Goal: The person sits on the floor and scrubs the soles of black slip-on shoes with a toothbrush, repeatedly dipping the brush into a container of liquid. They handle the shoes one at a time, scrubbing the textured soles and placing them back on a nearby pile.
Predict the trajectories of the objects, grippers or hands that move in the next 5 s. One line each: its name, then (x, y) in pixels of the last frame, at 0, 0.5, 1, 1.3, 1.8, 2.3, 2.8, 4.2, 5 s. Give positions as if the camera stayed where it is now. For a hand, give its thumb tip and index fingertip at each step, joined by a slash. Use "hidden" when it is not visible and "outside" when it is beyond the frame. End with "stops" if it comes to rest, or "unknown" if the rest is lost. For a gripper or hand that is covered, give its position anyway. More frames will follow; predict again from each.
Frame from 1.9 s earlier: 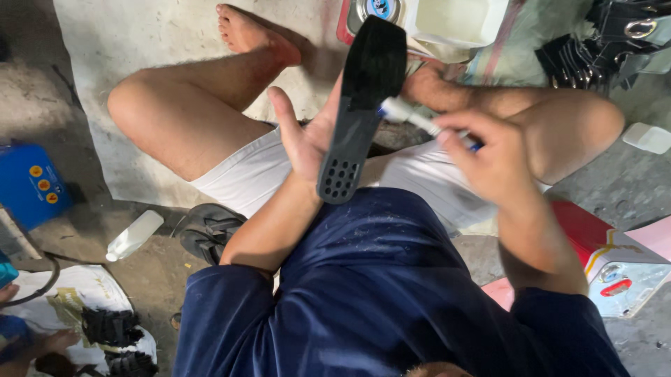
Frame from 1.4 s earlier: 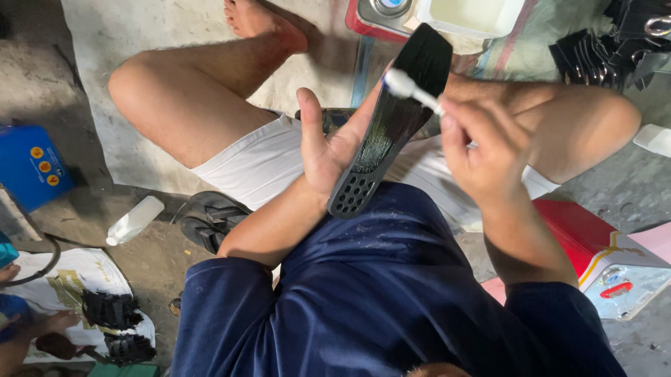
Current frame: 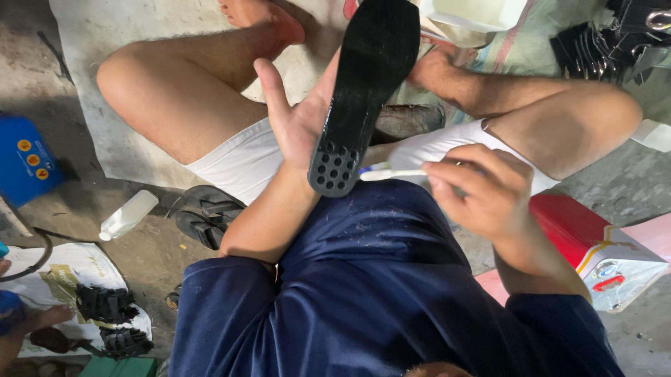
white and blue toothbrush: (417, 172) outside (450, 120) (419, 114) (422, 130) (441, 128) (450, 112) (552, 112) (562, 67)
black shoe sole: (363, 94) (360, 80) (361, 64) (387, 77) (394, 89) (394, 84) (398, 75) (301, 27) hidden
left hand: (254, 66)/(362, 47) (261, 70)/(358, 48) (253, 66)/(353, 32) (281, 75)/(383, 40) (294, 63)/(406, 46) (279, 60)/(398, 44) (264, 76)/(392, 45) (112, 49)/outside unknown
right hand: (437, 169)/(437, 165) (518, 1)/outside (460, 124)/(459, 111) (428, 123)/(428, 112) (435, 126)/(435, 122) (455, 122)/(454, 111) (470, 123)/(469, 115) (549, 124)/(559, 116) (564, 69)/(571, 62)

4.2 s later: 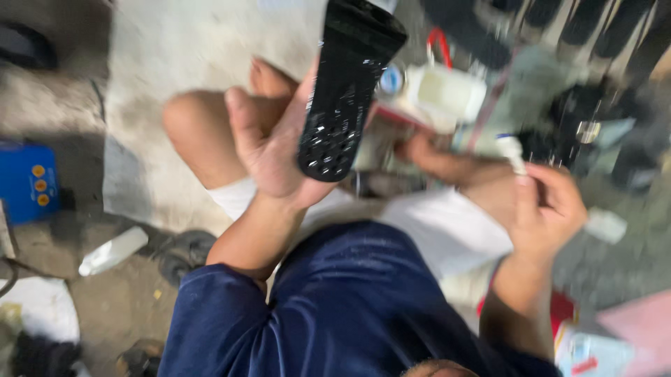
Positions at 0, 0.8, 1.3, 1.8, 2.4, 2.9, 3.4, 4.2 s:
white and blue toothbrush: (521, 171) (529, 140) (536, 139) (553, 86) (529, 39) (480, 147) (499, 111) (439, 169)
black shoe sole: (463, 31) (463, 31) (463, 31) (463, 31) (492, 24) (367, 110) (358, 183) (407, 181)
right hand: (520, 180)/(527, 174) (531, 141)/(537, 137) (537, 142)/(541, 139) (529, 89)/(543, 83) (499, 68)/(518, 47) (461, 159)/(476, 140) (504, 117)/(503, 107) (445, 175)/(448, 166)

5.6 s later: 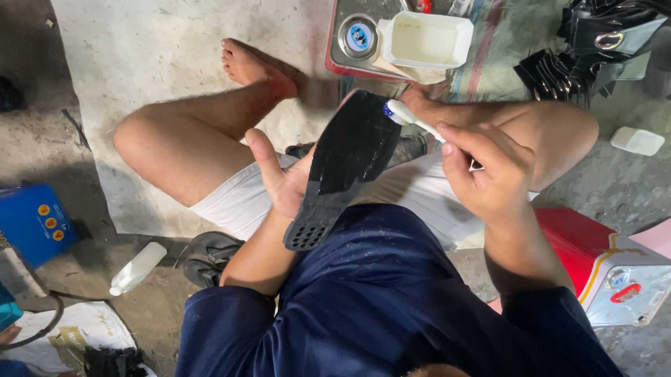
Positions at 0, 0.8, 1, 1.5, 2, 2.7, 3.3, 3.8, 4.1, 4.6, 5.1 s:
white and blue toothbrush: (432, 131) (413, 141) (403, 170) (458, 32) (398, 143) (382, 165) (387, 168) (396, 172) (457, 58) (475, 83) (389, 139)
black shoe sole: (344, 168) (345, 152) (332, 146) (332, 149) (361, 130) (348, 131) (360, 132) (347, 121) (327, 107) (310, 111) (344, 113)
left hand: (244, 140)/(356, 116) (248, 133)/(349, 111) (264, 116)/(336, 97) (256, 130)/(338, 107) (270, 122)/(358, 87) (258, 122)/(344, 79) (267, 120)/(362, 85) (251, 114)/(344, 85) (250, 104)/(321, 71) (224, 119)/(304, 81) (261, 119)/(347, 77)
right hand: (452, 135)/(449, 122) (431, 149)/(422, 143) (425, 161)/(419, 157) (473, 40)/(469, 31) (412, 153)/(407, 140) (394, 167)/(389, 161) (400, 165)/(400, 160) (408, 166)/(408, 160) (477, 78)/(468, 67) (487, 87)/(487, 79) (396, 148)/(396, 136)

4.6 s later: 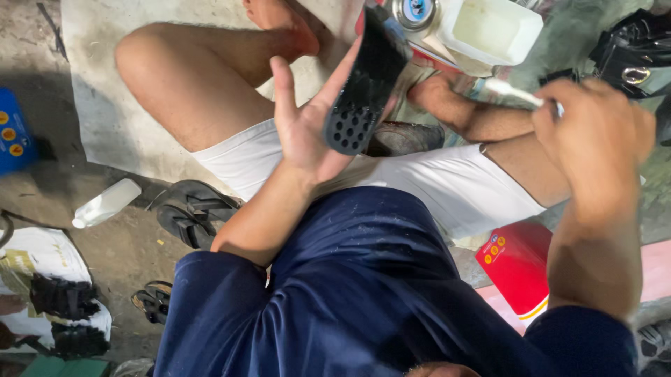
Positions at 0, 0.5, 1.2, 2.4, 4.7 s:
white and blue toothbrush: (535, 99) (438, 135) (451, 168) (460, 188) (578, 68)
black shoe sole: (367, 82) (415, 95) (426, 108) (407, 73) hidden
left hand: (267, 63)/(367, 46) (316, 75)/(422, 54) (324, 56)/(438, 67) (264, 60)/(406, 17) unknown
right hand: (547, 108)/(549, 99) (442, 147)/(447, 134) (465, 166)/(462, 161) (459, 184)/(467, 177) (565, 76)/(575, 64)

